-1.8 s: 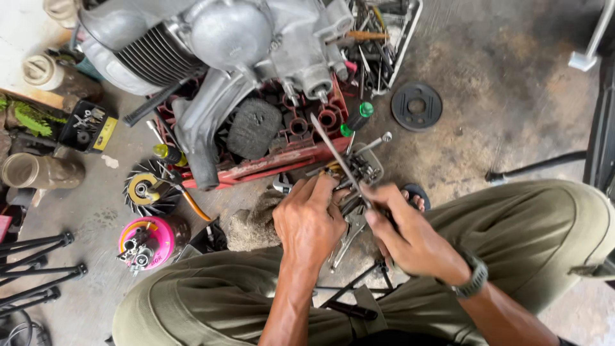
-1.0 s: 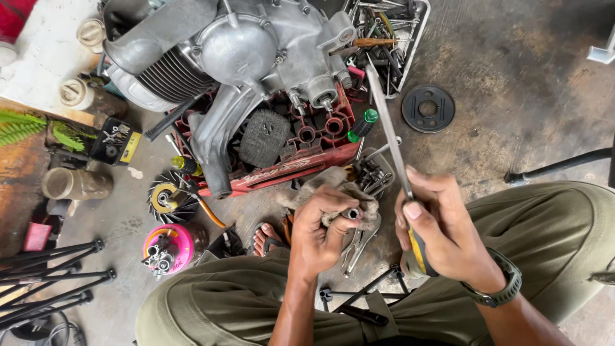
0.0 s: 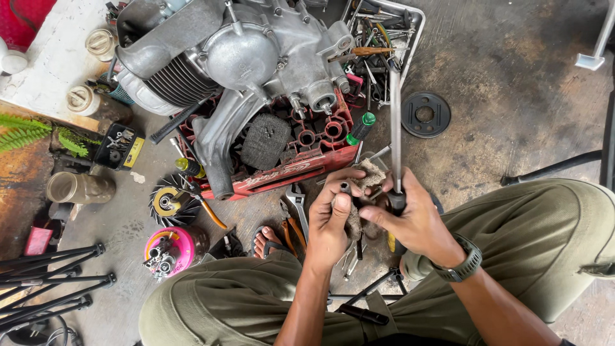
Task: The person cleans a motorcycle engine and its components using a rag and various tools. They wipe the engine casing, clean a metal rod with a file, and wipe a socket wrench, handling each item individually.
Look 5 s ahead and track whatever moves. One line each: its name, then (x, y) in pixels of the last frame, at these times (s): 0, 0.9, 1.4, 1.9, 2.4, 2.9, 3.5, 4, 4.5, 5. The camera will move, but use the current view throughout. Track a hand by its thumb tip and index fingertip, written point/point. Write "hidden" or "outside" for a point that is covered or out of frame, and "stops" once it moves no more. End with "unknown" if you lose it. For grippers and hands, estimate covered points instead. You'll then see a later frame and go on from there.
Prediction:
flat file with yellow and black handle: (396, 154) (407, 159) (343, 169) (290, 135) (310, 135) (309, 130) (317, 135) stops
dirty beige rag: (363, 187) (303, 196) (257, 201) (239, 209) (249, 204) (276, 201) (327, 196) (306, 193) (341, 197) (330, 204)
thin dark T-handle socket wrench: (345, 188) (266, 178) (219, 186) (197, 199) (212, 192) (259, 180) (338, 187) (368, 171) (355, 195) (358, 201)
left hand: (345, 197)/(363, 202) (274, 189)/(279, 183) (226, 195)/(234, 190) (205, 211)/(215, 209) (219, 203)/(229, 198) (266, 192)/(269, 188) (341, 198)/(340, 190) (266, 192)/(273, 175) (324, 198)/(349, 217) (305, 196)/(338, 205)
right hand: (371, 216)/(387, 196) (398, 205)/(397, 177) (369, 208)/(363, 178) (324, 155)/(307, 139) (333, 167)/(328, 150) (322, 157)/(322, 139) (334, 211)/(335, 206) (382, 179)/(375, 179) (360, 203)/(353, 209) (372, 202)/(359, 208)

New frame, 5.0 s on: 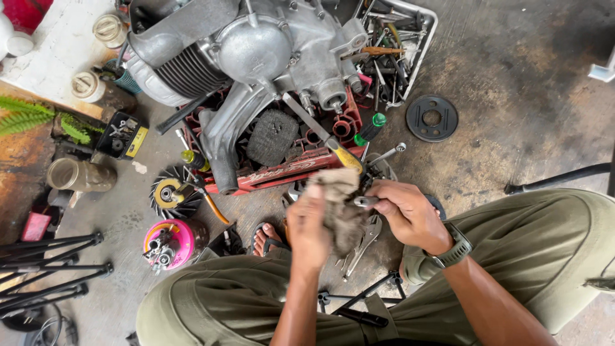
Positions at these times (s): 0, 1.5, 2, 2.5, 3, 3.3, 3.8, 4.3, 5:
dirty beige rag: (338, 204) (333, 206) (338, 218) (337, 211) (310, 197) (333, 206) (376, 215) (351, 202) (365, 205)
thin dark T-handle socket wrench: (366, 202) (402, 186) (396, 188) (384, 190) (394, 179) (411, 170) (432, 167) (432, 171) (438, 176)
left hand: (313, 194)/(346, 205) (297, 195)/(323, 187) (356, 217)/(346, 219) (315, 209)/(331, 201) (296, 188)/(295, 180) (307, 184)/(298, 184) (373, 207)/(387, 198) (338, 196)/(354, 190) (378, 217)/(369, 197)
right hand: (380, 204)/(366, 209) (391, 196)/(383, 196) (391, 200)/(381, 197) (390, 205)/(373, 202) (395, 184)/(381, 183) (417, 166)/(408, 168) (436, 169)/(432, 171) (439, 168)/(434, 172) (441, 176)/(441, 179)

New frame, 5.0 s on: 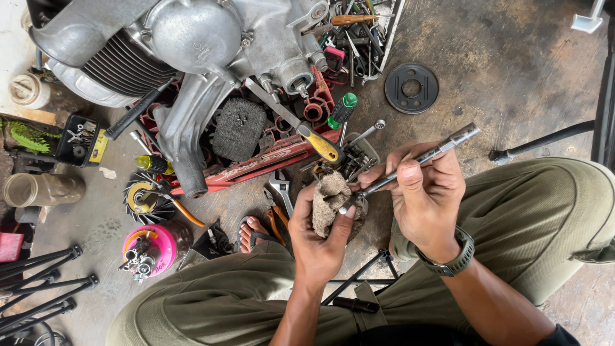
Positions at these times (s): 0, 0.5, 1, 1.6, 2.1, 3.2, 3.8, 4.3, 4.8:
dirty beige rag: (334, 202) (333, 205) (319, 202) (322, 203) (305, 197) (316, 204) (318, 203) stops
thin dark T-handle socket wrench: (408, 165) (410, 163) (408, 160) (375, 165) (383, 152) (384, 155) stops
left hand: (350, 213)/(337, 193) (357, 211)/(345, 193) (294, 208)/(293, 198) (298, 190)/(322, 200) (306, 191)/(315, 171) (332, 198)/(322, 174) (331, 198)/(318, 175) (331, 197)/(318, 174) (349, 201)/(315, 173)
right hand: (411, 165)/(412, 168) (406, 165)/(409, 169) (407, 157)/(407, 167) (360, 179)/(357, 173) (379, 157)/(373, 145) (382, 160)/(375, 149) (385, 159)/(379, 154) (385, 160)/(381, 155) (378, 167)/(376, 160)

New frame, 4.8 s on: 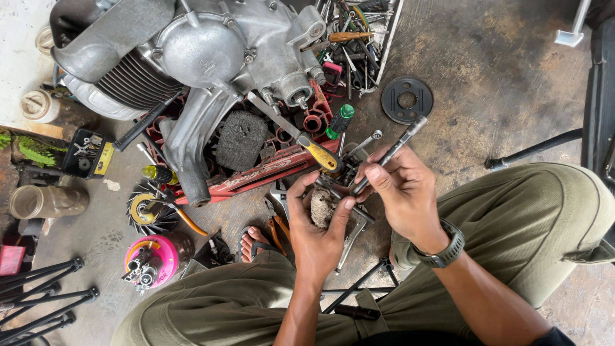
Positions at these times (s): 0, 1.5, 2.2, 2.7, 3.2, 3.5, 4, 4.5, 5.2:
dirty beige rag: (322, 207) (295, 204) (304, 210) (306, 211) (309, 211) (309, 212) (307, 211) (283, 209) (223, 212)
thin dark T-handle socket wrench: (382, 161) (365, 186) (371, 173) (371, 171) (368, 170) (367, 170) (364, 168) (331, 191) (399, 114)
left hand: (346, 205)/(313, 179) (312, 199)/(290, 202) (320, 205)/(306, 185) (325, 205)/(308, 184) (326, 203)/(308, 183) (325, 203)/(307, 182) (319, 202)/(301, 176) (295, 198)/(299, 187) (205, 217)/(195, 194)
right hand: (372, 173)/(371, 167) (411, 167)/(360, 180) (415, 153)/(385, 154) (417, 147)/(401, 149) (411, 151)/(418, 156) (408, 149)/(410, 147) (400, 159)/(398, 131) (355, 194)/(348, 186) (385, 156)/(392, 132)

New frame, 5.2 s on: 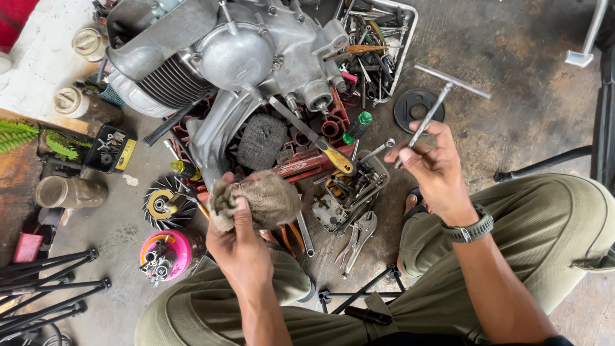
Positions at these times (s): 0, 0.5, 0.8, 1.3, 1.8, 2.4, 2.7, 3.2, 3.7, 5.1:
dirty beige rag: (255, 202) (199, 251) (206, 250) (206, 247) (215, 239) (224, 235) (225, 232) (223, 229) (234, 227) (257, 222)
thin dark T-handle socket wrench: (428, 118) (354, 144) (299, 133) (297, 139) (298, 154) stops
left hand: (239, 205)/(229, 184) (150, 254)/(145, 244) (185, 241)/(177, 226) (195, 241)/(190, 223) (205, 236)/(199, 216) (214, 231)/(208, 213) (215, 231)/(210, 212) (221, 225)/(215, 208) (229, 222)/(222, 206) (245, 210)/(239, 196)
right hand: (405, 159)/(413, 137) (342, 155)/(338, 147) (288, 148)/(288, 146) (292, 147)/(296, 146) (307, 171)/(296, 153) (307, 176)/(295, 164) (339, 210)/(347, 218) (340, 208)/(343, 203) (350, 204)/(353, 202) (377, 176)/(380, 172)

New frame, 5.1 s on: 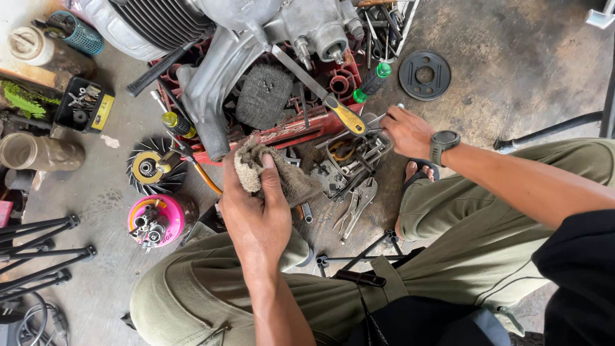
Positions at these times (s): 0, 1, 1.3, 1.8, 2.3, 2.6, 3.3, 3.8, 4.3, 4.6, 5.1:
dirty beige rag: (274, 173) (365, 171) (326, 162) (300, 156) (305, 127) (338, 147) (339, 150) (341, 150) (344, 149) (374, 167) (341, 164)
thicker steel T-handle socket wrench: (375, 130) (390, 168) (357, 150) (362, 128) (372, 119) (379, 133) (381, 158) (382, 162) (393, 160) (411, 130) (421, 124)
left hand: (262, 159)/(252, 143) (361, 159)/(367, 152) (322, 148)/(332, 148) (235, 152)/(283, 121) (285, 142)/(303, 121) (324, 140)/(350, 157) (348, 154)/(367, 163) (351, 159)/(369, 169) (354, 151)/(373, 167) (335, 124)/(355, 144) (281, 156)/(312, 134)
right hand: (382, 138)/(386, 134) (404, 146)/(393, 147) (387, 182)/(386, 156) (394, 161)/(374, 160) (413, 148)/(391, 121) (393, 156)/(392, 131) (397, 163)/(395, 148) (400, 169)/(394, 153) (395, 164)/(386, 160) (414, 137)/(418, 129) (431, 127)/(436, 116)

